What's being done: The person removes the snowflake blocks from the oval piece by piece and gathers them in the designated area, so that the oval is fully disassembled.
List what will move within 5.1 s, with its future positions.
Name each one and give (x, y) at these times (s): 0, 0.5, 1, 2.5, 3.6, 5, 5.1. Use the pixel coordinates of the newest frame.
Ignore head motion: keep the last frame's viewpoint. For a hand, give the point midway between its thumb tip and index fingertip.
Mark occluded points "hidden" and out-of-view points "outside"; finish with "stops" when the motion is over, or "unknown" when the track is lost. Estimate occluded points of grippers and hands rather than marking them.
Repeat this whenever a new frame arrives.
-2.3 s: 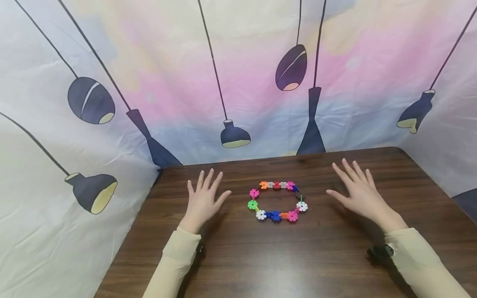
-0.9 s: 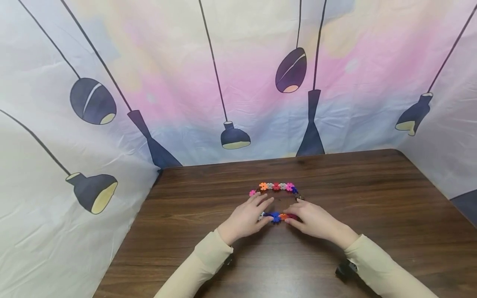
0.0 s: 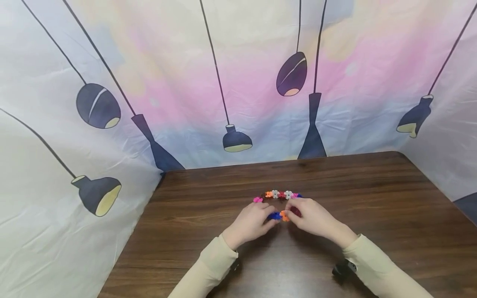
multicolored snowflake block ring: (278, 205) (277, 210) (277, 217) (274, 227) (269, 222) (276, 249) (276, 248)
orange snowflake block: (285, 216) (281, 207) (282, 210) (282, 216) (287, 192) (280, 213) (281, 212)
pink snowflake block: hidden (292, 209) (292, 212) (291, 216) (294, 193) (287, 212) (288, 211)
white snowflake block: hidden hidden hidden hidden (304, 211) (301, 223) (301, 222)
left hand: (271, 219) (267, 211) (267, 214) (266, 221) (246, 203) (264, 217) (265, 217)
right hand: (280, 216) (274, 211) (275, 214) (274, 219) (284, 194) (280, 209) (280, 208)

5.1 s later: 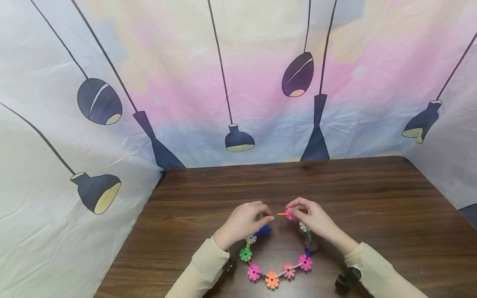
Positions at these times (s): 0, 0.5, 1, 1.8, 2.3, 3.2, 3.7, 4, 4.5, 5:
multicolored snowflake block ring: (277, 252) (266, 224) (262, 218) (263, 210) (270, 204) (274, 202) (274, 212) stops
orange snowflake block: (283, 214) (286, 204) (280, 208) (284, 213) (285, 212) (285, 214) (320, 188) (328, 181) (335, 199) (333, 199)
pink snowflake block: (291, 214) (291, 209) (286, 215) (285, 219) (284, 218) hidden hidden (280, 225) (280, 228) (281, 230)
pink snowflake block: hidden (292, 218) (286, 223) (283, 224) (281, 222) hidden hidden hidden (273, 229) (272, 230)
white snowflake block: (304, 226) (294, 227) (286, 232) (274, 237) hidden hidden hidden hidden hidden hidden
left hand: (267, 219) (273, 224) (279, 232) (270, 233) (274, 226) (276, 225) (268, 228) (272, 232) (272, 235) (273, 235)
right hand: (283, 211) (288, 206) (283, 211) (277, 215) (279, 215) (281, 216) (312, 188) (325, 183) (333, 199) (334, 201)

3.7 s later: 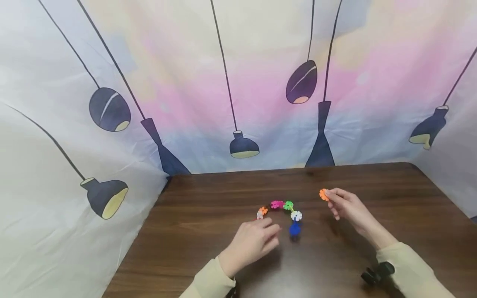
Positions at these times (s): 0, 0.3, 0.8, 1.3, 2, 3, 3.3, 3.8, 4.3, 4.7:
orange snowflake block: (324, 195) (333, 188) (341, 206) stops
white snowflake block: hidden hidden hidden hidden hidden hidden hidden hidden (272, 243) (276, 234)
left hand: (272, 235) (275, 238) (276, 242) (277, 242) (278, 245) (276, 243) (278, 240) (279, 240) (271, 251) (276, 238)
right hand: (317, 194) (330, 190) (339, 206) (340, 209) (310, 225) (288, 245) (288, 242) (286, 241) (287, 240) (289, 235)

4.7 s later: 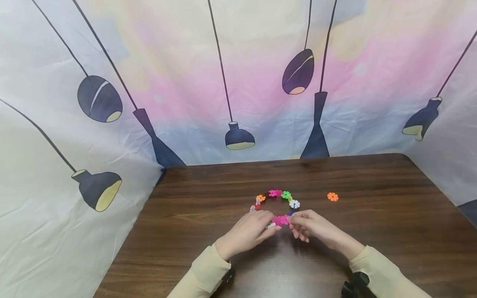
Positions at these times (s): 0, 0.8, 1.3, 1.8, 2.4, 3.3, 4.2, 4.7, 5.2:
pink snowflake block: (285, 220) (284, 221) (284, 221) (285, 220) (299, 201) (354, 187) (349, 195) stops
right hand: (284, 226) (282, 227) (282, 225) (278, 223) (288, 206) (351, 187) (352, 198) (342, 195) (306, 199)

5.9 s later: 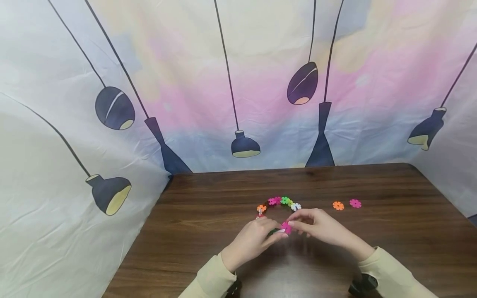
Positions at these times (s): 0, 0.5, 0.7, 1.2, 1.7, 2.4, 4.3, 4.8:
pink snowflake block: (287, 228) (289, 228) (290, 227) (290, 227) (291, 224) (335, 187) hidden hidden
right hand: (284, 226) (285, 231) (284, 229) (284, 230) (287, 226) (333, 191) unknown

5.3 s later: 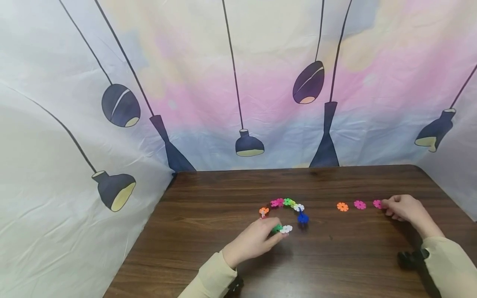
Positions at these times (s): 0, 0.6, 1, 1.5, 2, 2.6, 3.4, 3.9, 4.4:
multicolored snowflake block ring: (282, 214) (283, 213) (281, 211) (279, 212) (278, 213) (278, 214) (270, 212) stops
white snowflake block: (287, 229) (286, 225) (287, 224) (290, 222) (289, 224) (291, 228) (287, 221) stops
left hand: (278, 237) (276, 233) (277, 234) (280, 236) (278, 234) (279, 235) (276, 230) (277, 231) (275, 228)

